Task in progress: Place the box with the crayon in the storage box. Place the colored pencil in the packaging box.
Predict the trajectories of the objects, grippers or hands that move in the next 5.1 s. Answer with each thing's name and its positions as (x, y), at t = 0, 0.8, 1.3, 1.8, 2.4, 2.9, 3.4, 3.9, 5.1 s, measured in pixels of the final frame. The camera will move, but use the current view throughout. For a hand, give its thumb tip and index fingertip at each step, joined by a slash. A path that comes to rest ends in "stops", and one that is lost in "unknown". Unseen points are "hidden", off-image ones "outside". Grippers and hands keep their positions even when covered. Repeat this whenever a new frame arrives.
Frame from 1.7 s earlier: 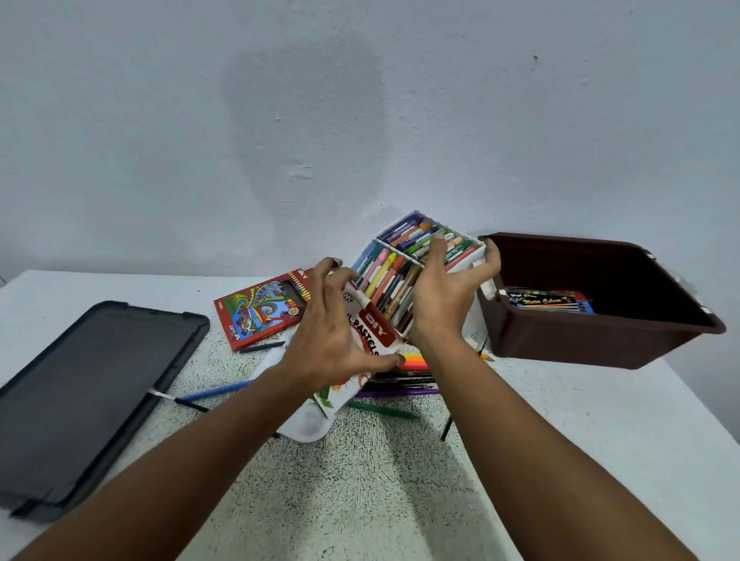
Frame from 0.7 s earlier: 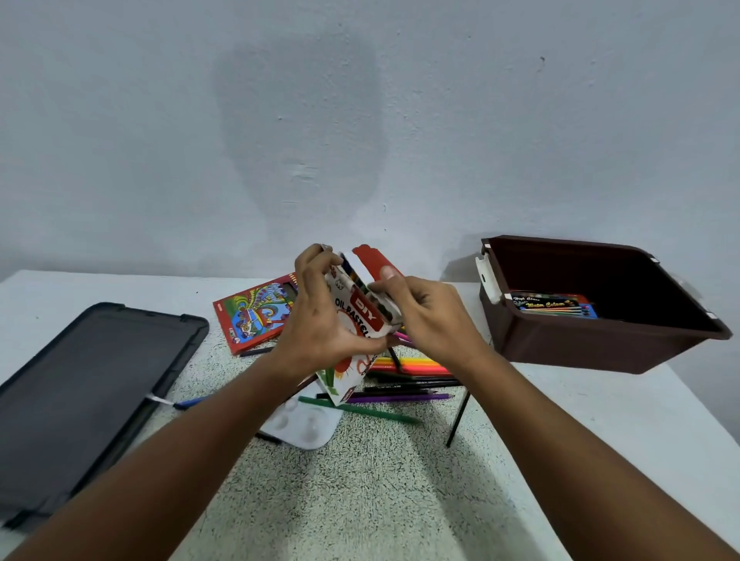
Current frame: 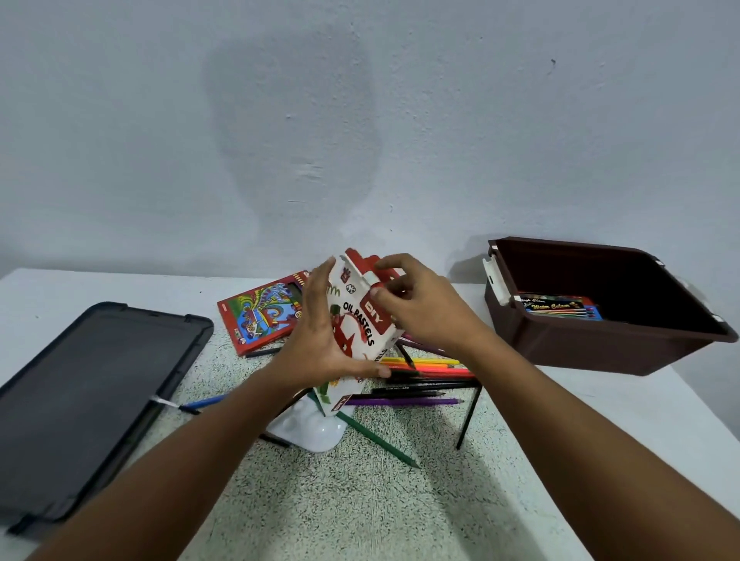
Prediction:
white oil pastels box: (356, 326) (394, 293) (563, 256) (575, 302) (566, 308) stops
red colored pencil box: (264, 311) (264, 311) (264, 311) (264, 311) (264, 311) (264, 311) (288, 310) (292, 313) (367, 494)
dark purple pencil: (405, 355) (405, 355) (405, 355) (405, 355) (405, 355) (405, 355) (405, 355) (382, 321) (467, 471)
left hand: (389, 365)/(333, 255) (412, 347)/(381, 231) (516, 258)/(502, 251) (548, 302)/(536, 284) (550, 286)/(545, 276) (322, 331)/(320, 306) (298, 340)/(287, 289) (285, 336)/(272, 286) outside/(333, 486)
right hand: (372, 286)/(373, 266) (412, 268)/(420, 260) (617, 245)/(633, 222) (594, 300)/(607, 301) (584, 315)/(602, 311) (484, 262)/(489, 255) (398, 339)/(406, 332) (394, 348)/(406, 350) (492, 470)/(474, 467)

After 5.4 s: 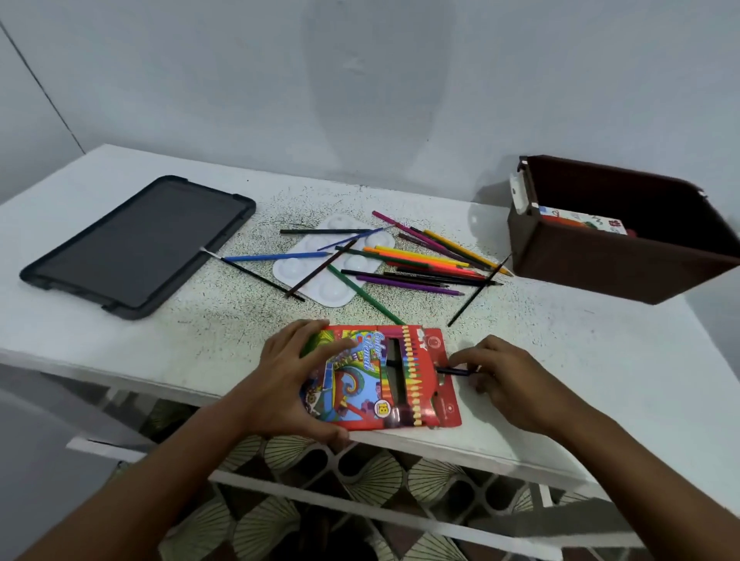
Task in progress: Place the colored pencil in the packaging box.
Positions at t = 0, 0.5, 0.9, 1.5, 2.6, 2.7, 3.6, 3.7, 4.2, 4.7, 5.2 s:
red colored pencil box: (377, 377) (366, 363) (363, 363) (361, 359) (363, 348) stops
dark purple pencil: (451, 370) (433, 387) hidden hidden hidden hidden hidden hidden hidden hidden hidden
green pencil: (367, 296) (367, 296) (367, 296) (351, 284) (465, 346) (455, 350) hidden hidden hidden hidden hidden
purple pencil: (409, 286) (409, 286) (409, 286) (409, 286) (409, 286) (409, 286) (409, 286) (409, 286) (416, 288) (468, 344) (427, 367)
left hand: (346, 435)/(355, 338) (316, 422)/(329, 324) (321, 420)/(327, 325) (314, 414)/(321, 321) (320, 406)/(321, 316) stops
right hand: (477, 376)/(439, 361) (448, 387)/(431, 373) (438, 395)/(417, 378) (370, 304)/(382, 306) (514, 352)/(493, 349) (499, 359)/(468, 351) (443, 316)/(434, 305) (454, 292)/(451, 281) (470, 287)/(464, 288) (514, 346)/(506, 340) (430, 364)/(421, 364)

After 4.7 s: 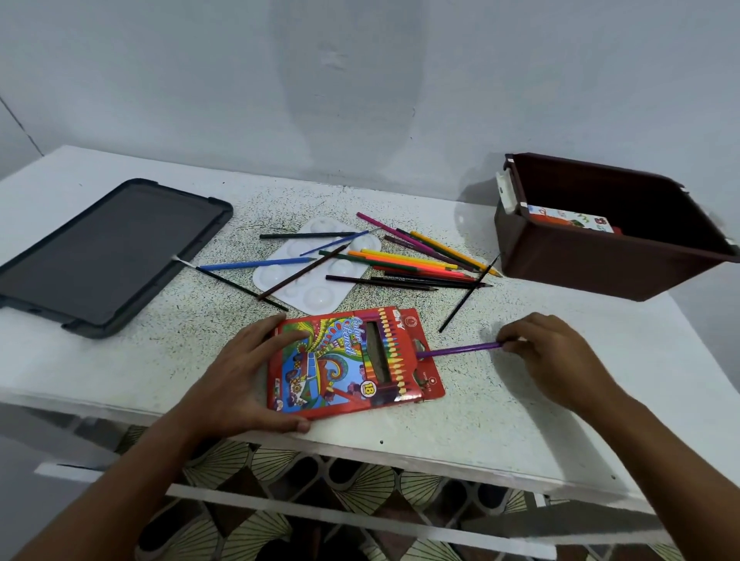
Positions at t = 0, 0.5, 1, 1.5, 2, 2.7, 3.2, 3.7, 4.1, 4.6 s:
red colored pencil box: (353, 361) (352, 362) (353, 363) (351, 362) (352, 363) (352, 363) (336, 359) (333, 353) stops
purple pencil: (460, 349) (419, 375) hidden hidden hidden hidden hidden hidden hidden hidden
black pencil: (380, 283) (380, 283) (379, 284) (383, 292) (471, 340) (421, 360) hidden hidden hidden hidden
brown pencil: (303, 271) (303, 271) (303, 271) (303, 271) (303, 271) (303, 271) (303, 271) (298, 274) (292, 259) (325, 259)
left hand: (307, 425)/(306, 330) (305, 426)/(306, 331) (306, 426)/(306, 329) (306, 424)/(305, 330) (306, 426)/(305, 331) (307, 426)/(306, 333) (290, 423)/(288, 328) (292, 415)/(286, 325) stops
right hand: (508, 350)/(499, 345) (423, 373)/(413, 373) (429, 296)/(424, 280) (439, 294)/(432, 292) (529, 338)/(520, 336) (421, 366)/(413, 368) (369, 276)/(353, 260) (344, 252)/(335, 245) (347, 258)/(338, 252) (384, 250)/(370, 248)

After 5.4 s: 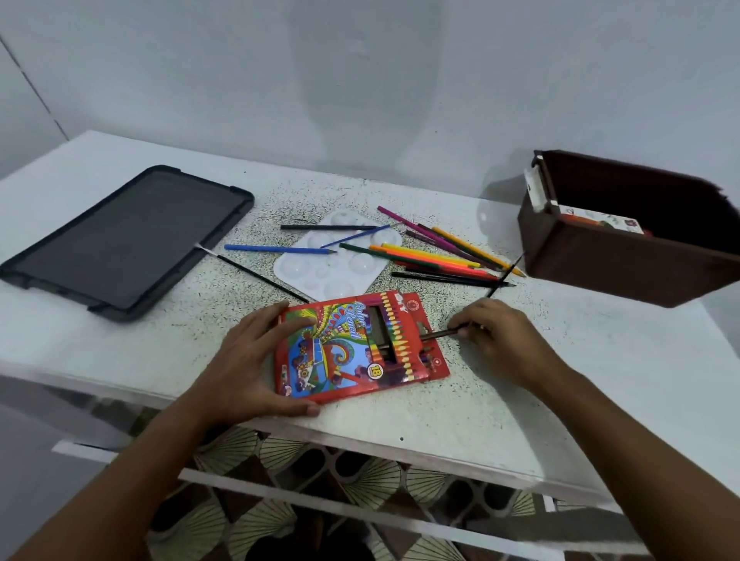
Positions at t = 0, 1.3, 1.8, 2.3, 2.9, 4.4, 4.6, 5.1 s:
red colored pencil box: (358, 347) (346, 343) (334, 344) (349, 343) (353, 344) (343, 336) stops
blue pencil: (280, 249) (271, 248) (268, 251) (417, 271) (423, 329) hidden hidden hidden
dark navy pencil: (330, 227) (330, 227) (330, 227) (330, 227) (330, 227) (328, 226) (328, 224) (329, 242)
left hand: (317, 405)/(312, 316) (307, 408)/(302, 311) (307, 405)/(303, 313) (309, 408)/(304, 314) (310, 408)/(306, 314) (307, 399)/(301, 309) stops
right hand: (462, 331)/(448, 329) (329, 246)/(320, 236) (323, 245)/(319, 242) (474, 261)/(463, 262) (450, 328)/(433, 323) (376, 231)/(373, 226) (378, 233)/(366, 230) (371, 239)/(368, 231)

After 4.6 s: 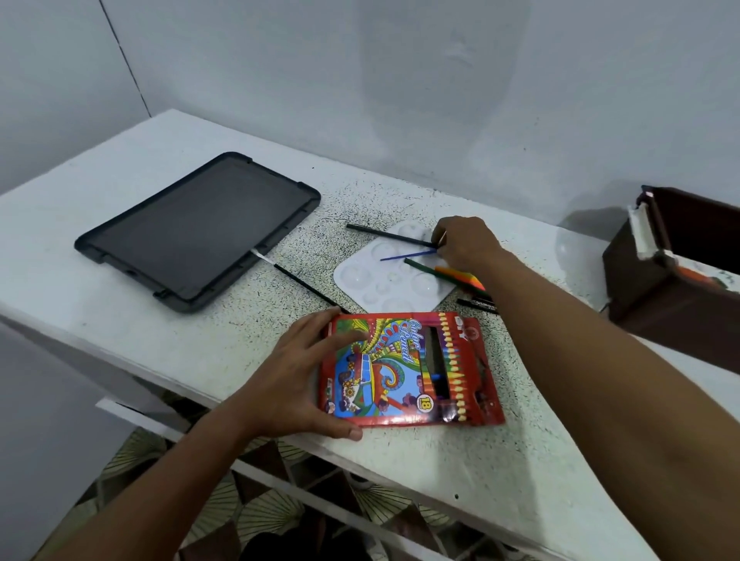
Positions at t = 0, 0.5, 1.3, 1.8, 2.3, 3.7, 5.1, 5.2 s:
red colored pencil box: (408, 368) (410, 368) (415, 373) (416, 380) (416, 384) (456, 388) stops
dark navy pencil: (394, 236) (394, 257) (564, 375) (513, 385) (511, 404) hidden hidden hidden
black pencil: (520, 319) (520, 319) (520, 319) (520, 319) (520, 319) (572, 368) hidden hidden
left hand: (362, 433)/(365, 330) (362, 433)/(364, 329) (364, 436)/(369, 331) (361, 446)/(369, 332) (360, 447)/(371, 336) (401, 443)/(409, 345) stops
right hand: (446, 252)/(433, 247) (439, 259)/(436, 249) (605, 376)/(601, 367) (510, 369)/(490, 362) (495, 377)/(483, 372) (650, 386)/(638, 380) (501, 310)/(498, 290) (499, 307)/(498, 289)

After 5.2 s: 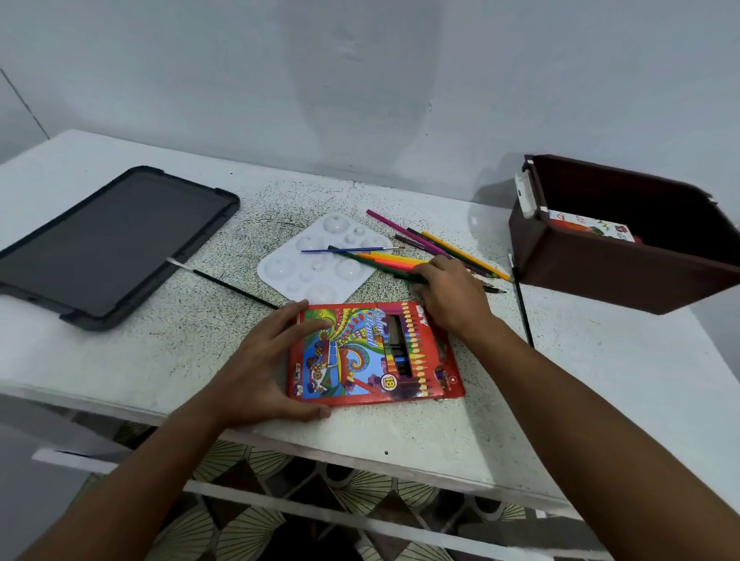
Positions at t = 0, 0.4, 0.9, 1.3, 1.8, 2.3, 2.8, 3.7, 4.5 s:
red colored pencil box: (373, 353) (373, 351) (375, 350) (374, 350) (373, 351) (374, 351) (376, 351) (377, 351) (378, 332)
dark green pencil: (377, 265) (440, 281) (464, 324) (432, 330) hidden hidden hidden hidden hidden
black pencil: (449, 284) (449, 284) (449, 284) (449, 284) (449, 284) (450, 291) (473, 310) (433, 325) hidden
left hand: (326, 413)/(328, 319) (327, 410)/(327, 317) (328, 409)/(331, 321) (327, 411)/(330, 322) (327, 412)/(329, 318) (327, 410)/(329, 320) (327, 411)/(330, 321) (328, 411)/(329, 323) (332, 386)/(336, 304)
right hand: (416, 279)/(415, 264) (483, 289)/(476, 281) (498, 331)/(489, 322) (434, 330)/(423, 329) (431, 333)/(422, 329) (497, 305)/(493, 293) (533, 318)/(519, 315) (448, 327)/(426, 317) (478, 298)/(472, 278)

